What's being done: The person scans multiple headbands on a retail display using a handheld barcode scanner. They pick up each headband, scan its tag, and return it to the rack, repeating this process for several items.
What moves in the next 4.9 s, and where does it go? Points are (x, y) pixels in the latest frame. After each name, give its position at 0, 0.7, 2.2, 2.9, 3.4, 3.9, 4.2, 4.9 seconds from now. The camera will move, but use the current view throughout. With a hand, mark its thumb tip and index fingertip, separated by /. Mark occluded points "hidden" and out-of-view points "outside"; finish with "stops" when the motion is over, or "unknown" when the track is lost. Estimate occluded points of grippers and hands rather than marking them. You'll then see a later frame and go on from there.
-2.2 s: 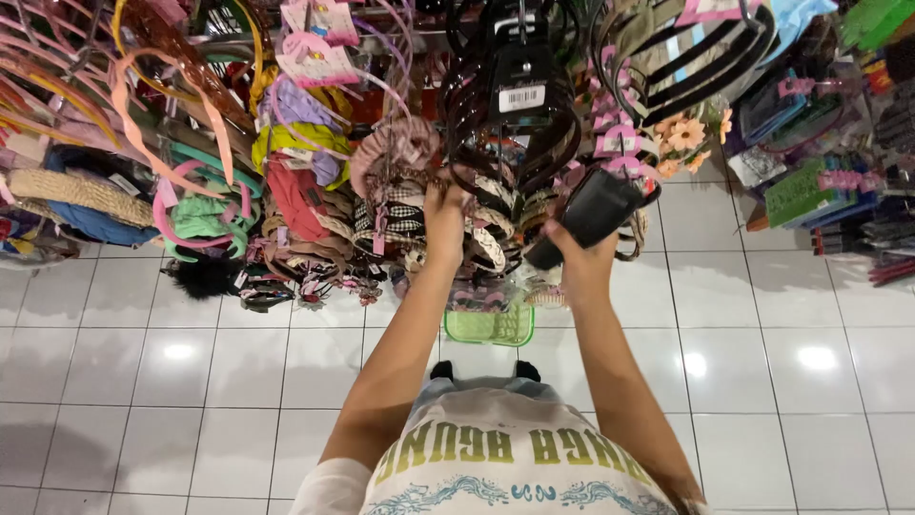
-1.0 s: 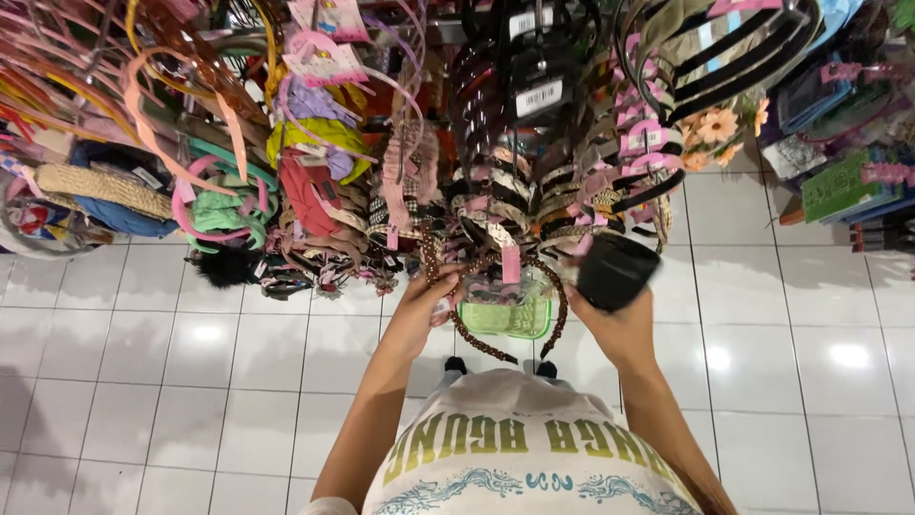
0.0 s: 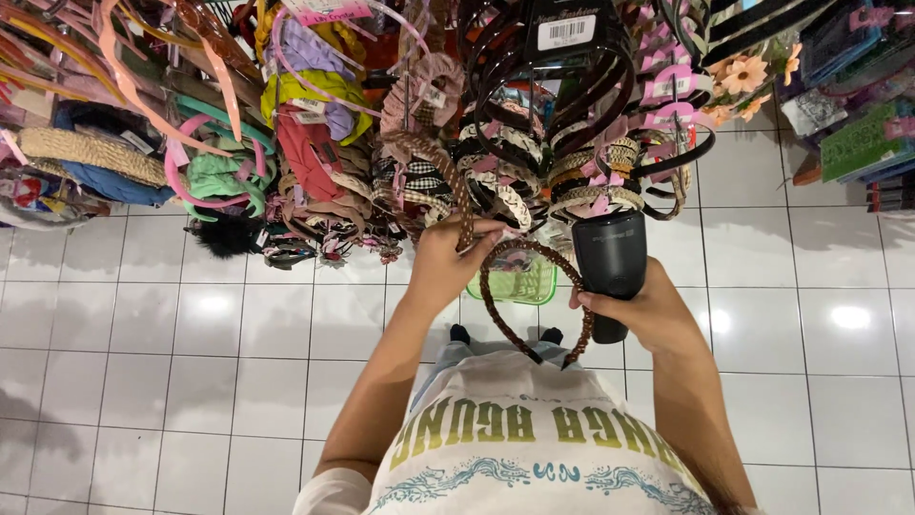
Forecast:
black handheld barcode scanner: (610, 265) (716, 181) (607, 197) (611, 149) (610, 133) (604, 112) (593, 193) (610, 176)
brown studded braided headband: (446, 172) (473, 251) (430, 192) (405, 132) (409, 117) (436, 182) (435, 196) (499, 187)
brown studded braided headband: (532, 250) (609, 199) (546, 206) (553, 156) (550, 136) (534, 106) (534, 109) (534, 118)
left hand: (496, 236)/(502, 223) (511, 246)/(519, 239) (495, 214)/(492, 188) (494, 137)/(468, 121) (493, 112)/(462, 106) (457, 178)/(478, 160) (462, 185)/(468, 165) (535, 184)/(542, 155)
right hand: (583, 300)/(583, 273) (671, 187)/(678, 176) (566, 227)/(594, 185) (564, 171)/(600, 139) (565, 152)/(594, 123) (559, 121)/(608, 91) (554, 199)/(583, 179) (565, 189)/(596, 162)

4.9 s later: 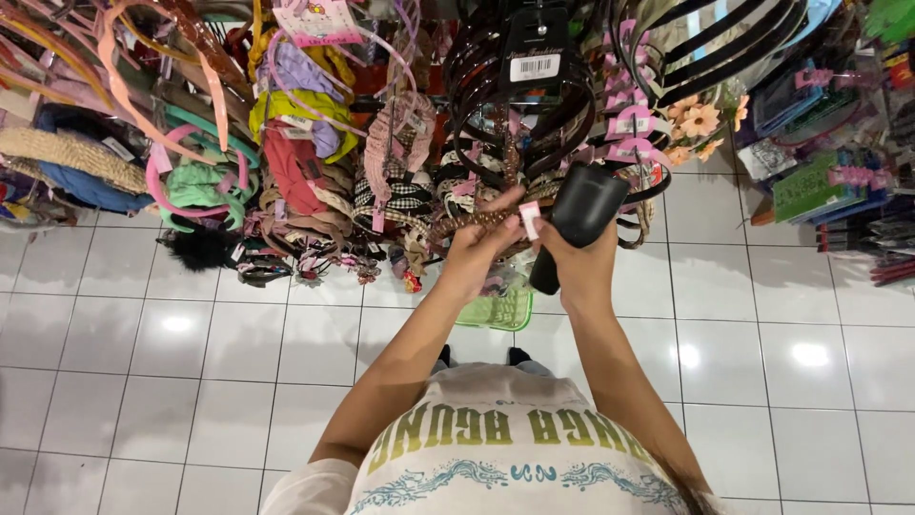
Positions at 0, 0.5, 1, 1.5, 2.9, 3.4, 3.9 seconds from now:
black handheld barcode scanner: (578, 217) (560, 194) (563, 182) (580, 185) (680, 329) (663, 329) (647, 318)
brown studded braided headband: (478, 220) (467, 183) (458, 168) (473, 155) hidden hidden hidden
left hand: (511, 220)/(518, 194) (491, 192)/(490, 203) (496, 173)/(498, 184) (502, 167)/(507, 168) (474, 68)/(486, 60) (491, 74)/(497, 64) (475, 150)/(486, 133)
right hand: (537, 226)/(566, 204) (518, 197)/(549, 179) (522, 182)/(552, 170) (538, 183)/(569, 169) (647, 314)/(681, 313) (631, 315)/(662, 314) (615, 308)/(646, 304)

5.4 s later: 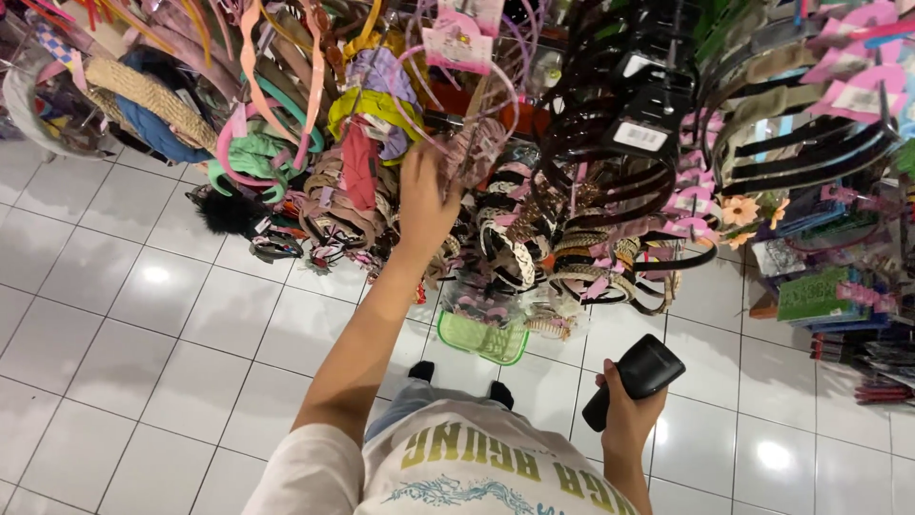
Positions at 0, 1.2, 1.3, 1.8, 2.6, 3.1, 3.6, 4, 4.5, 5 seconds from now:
black handheld barcode scanner: (638, 376) (495, 242) (499, 219) (507, 242) (449, 245) (483, 310) (505, 341) (483, 326) (479, 226) (485, 199)
dusty pink ruffled headband: (472, 147) (474, 169) (455, 157) (476, 149) (476, 132) (440, 102) (392, 130) stops
tan fabric headband: (479, 97) (479, 97) (479, 97) (479, 97) (479, 97) (479, 97) (471, 98) (480, 104) (484, 114) (484, 124)
left hand: (456, 178)/(445, 142) (465, 180)/(469, 166) (464, 180)/(467, 163) (481, 196)/(479, 178) (477, 193)/(484, 179) (464, 163)/(470, 137) (490, 116)/(490, 70) (490, 115)/(499, 100) (485, 129)/(498, 116) (484, 138)/(501, 126)
right hand: (607, 364)/(636, 366) (459, 242)/(490, 224) (454, 219)/(485, 208) (487, 223)/(517, 226) (456, 231)/(455, 225) (485, 299)/(491, 288) (504, 331)/(515, 323) (479, 317)/(491, 307) (484, 207)/(484, 200) (507, 170)/(492, 173)

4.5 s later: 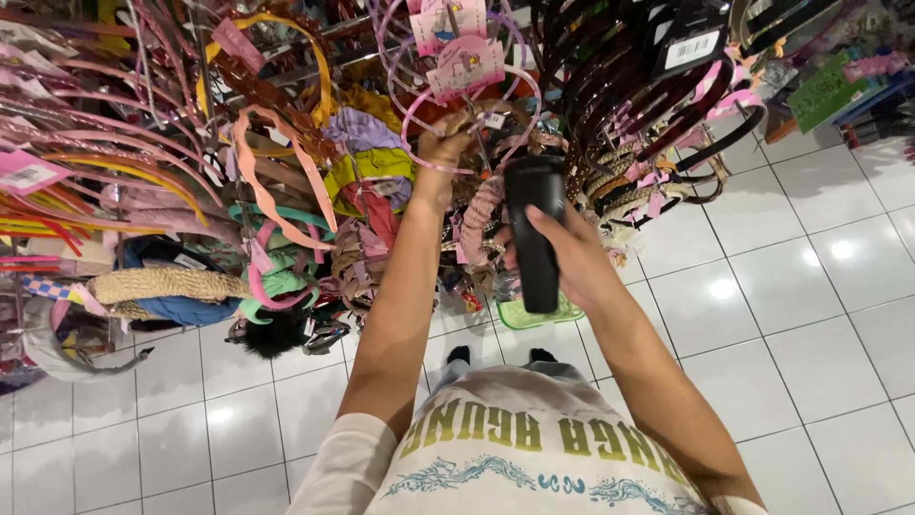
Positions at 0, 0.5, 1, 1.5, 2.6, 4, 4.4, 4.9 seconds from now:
black handheld barcode scanner: (536, 229) (520, 200) (558, 248) (592, 305) (596, 307) (542, 307) (418, 268) (466, 242)
dusty pink ruffled headband: (480, 215) (480, 215) (480, 215) (485, 189) (482, 201) stops
tan fabric headband: (460, 123) (464, 131) (480, 131) (475, 157) stops
red fabric headband: (375, 213) (375, 213) (375, 213) (375, 213) (375, 213) (375, 213) (362, 260) (401, 229)
left hand: (468, 135)/(470, 116) (472, 144)/(479, 123) (466, 144)/(454, 107) (494, 214)/(471, 177) (474, 113)/(468, 78) (376, 234)/(357, 193) (362, 247)/(355, 212) (353, 213)/(346, 203)
right hand: (534, 210)/(523, 202) (526, 162)/(512, 173) (550, 232)/(552, 226) (584, 298)/(587, 290) (588, 301)/(591, 294) (532, 308)/(540, 292) (391, 291)/(409, 254) (426, 256)/(468, 225)

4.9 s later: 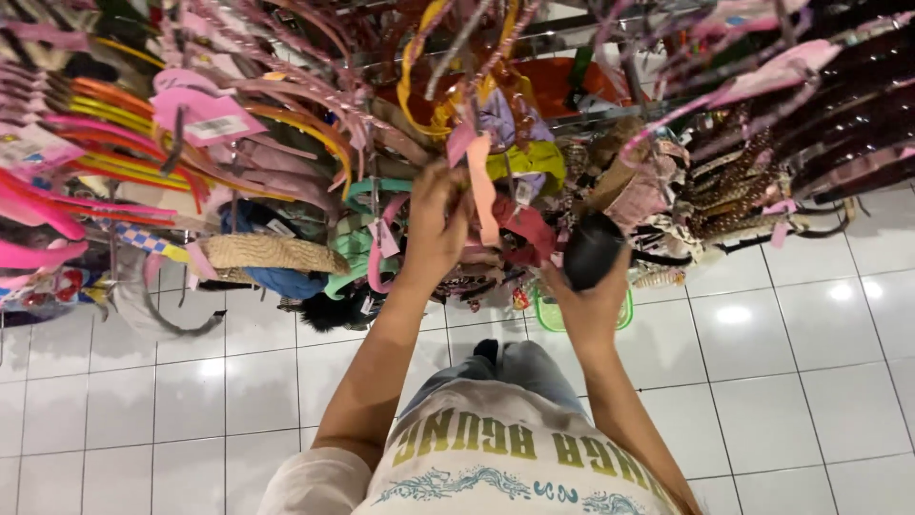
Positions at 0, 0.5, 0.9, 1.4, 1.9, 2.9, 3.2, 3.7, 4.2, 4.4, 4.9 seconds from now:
black handheld barcode scanner: (592, 252) (552, 240) (546, 235) (585, 279) (550, 273) (579, 293) (599, 281) (509, 316) (517, 295) (559, 249) (555, 219)
red fabric headband: (525, 229) (507, 215) (500, 227) (523, 229) (506, 249) (513, 258) (478, 292) (433, 337) (390, 354) (382, 368) (350, 439)
yellow-green fabric headband: (525, 162) (525, 162) (525, 162) (525, 162) (525, 162) (525, 162) (525, 162) (525, 162) (525, 162) (525, 162) (494, 252)
left hand: (470, 203)/(467, 192) (465, 193)/(454, 139) (491, 218)/(481, 180) (497, 261)/(488, 248) (497, 246)/(473, 222) (508, 252)/(511, 246) (481, 311)/(473, 306) (417, 351)/(412, 360) (384, 368)/(369, 348) (387, 369)/(357, 362) (332, 408)/(348, 398)
right hand: (544, 261)/(596, 235) (522, 260)/(547, 203) (523, 257)/(535, 233) (552, 296)/(567, 280) (527, 291)/(537, 265) (550, 307)/(557, 279) (563, 304)/(568, 271) (504, 354)/(513, 300) (508, 326)/(513, 289) (535, 266)/(547, 218) (550, 227)/(562, 193)

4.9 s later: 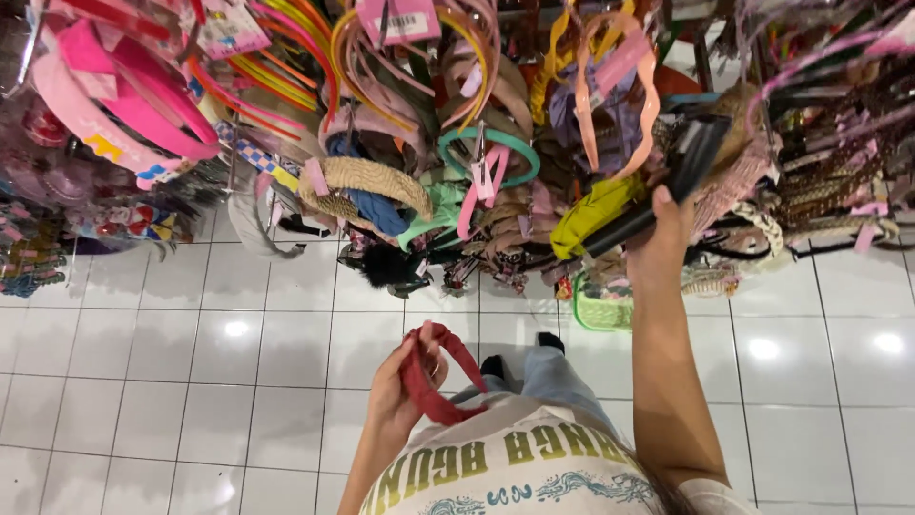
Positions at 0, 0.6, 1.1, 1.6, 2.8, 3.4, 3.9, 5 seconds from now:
black handheld barcode scanner: (663, 189) (616, 316) (616, 288) (483, 317) (428, 387) (487, 346) (556, 334) hidden
red fabric headband: (426, 372) (500, 327) (474, 329) (438, 377) (381, 438) (431, 374) (489, 342) (490, 388)
yellow-green fabric headband: (598, 212) (541, 281) (509, 310) (474, 354) (420, 422) (472, 385) (537, 364) (549, 415)
bunch of lavender and orange ruffled headbands: (600, 114) (600, 114) (600, 114) (600, 114) (606, 99) (619, 177) (598, 246) (568, 366)
left hand: (410, 341)/(424, 335) (524, 342)/(523, 290) (541, 317)/(543, 297) (513, 354)/(490, 327) (430, 411)/(428, 383) (466, 386)/(483, 328) (527, 357)/(552, 310) (550, 384)/(577, 383)
right hand: (661, 193)/(671, 166) (634, 333)/(621, 302) (623, 294)/(618, 273) (589, 256)/(600, 233) (611, 118)/(634, 39) (630, 189)/(641, 131) (600, 299)/(617, 242) (600, 328)/(574, 315)

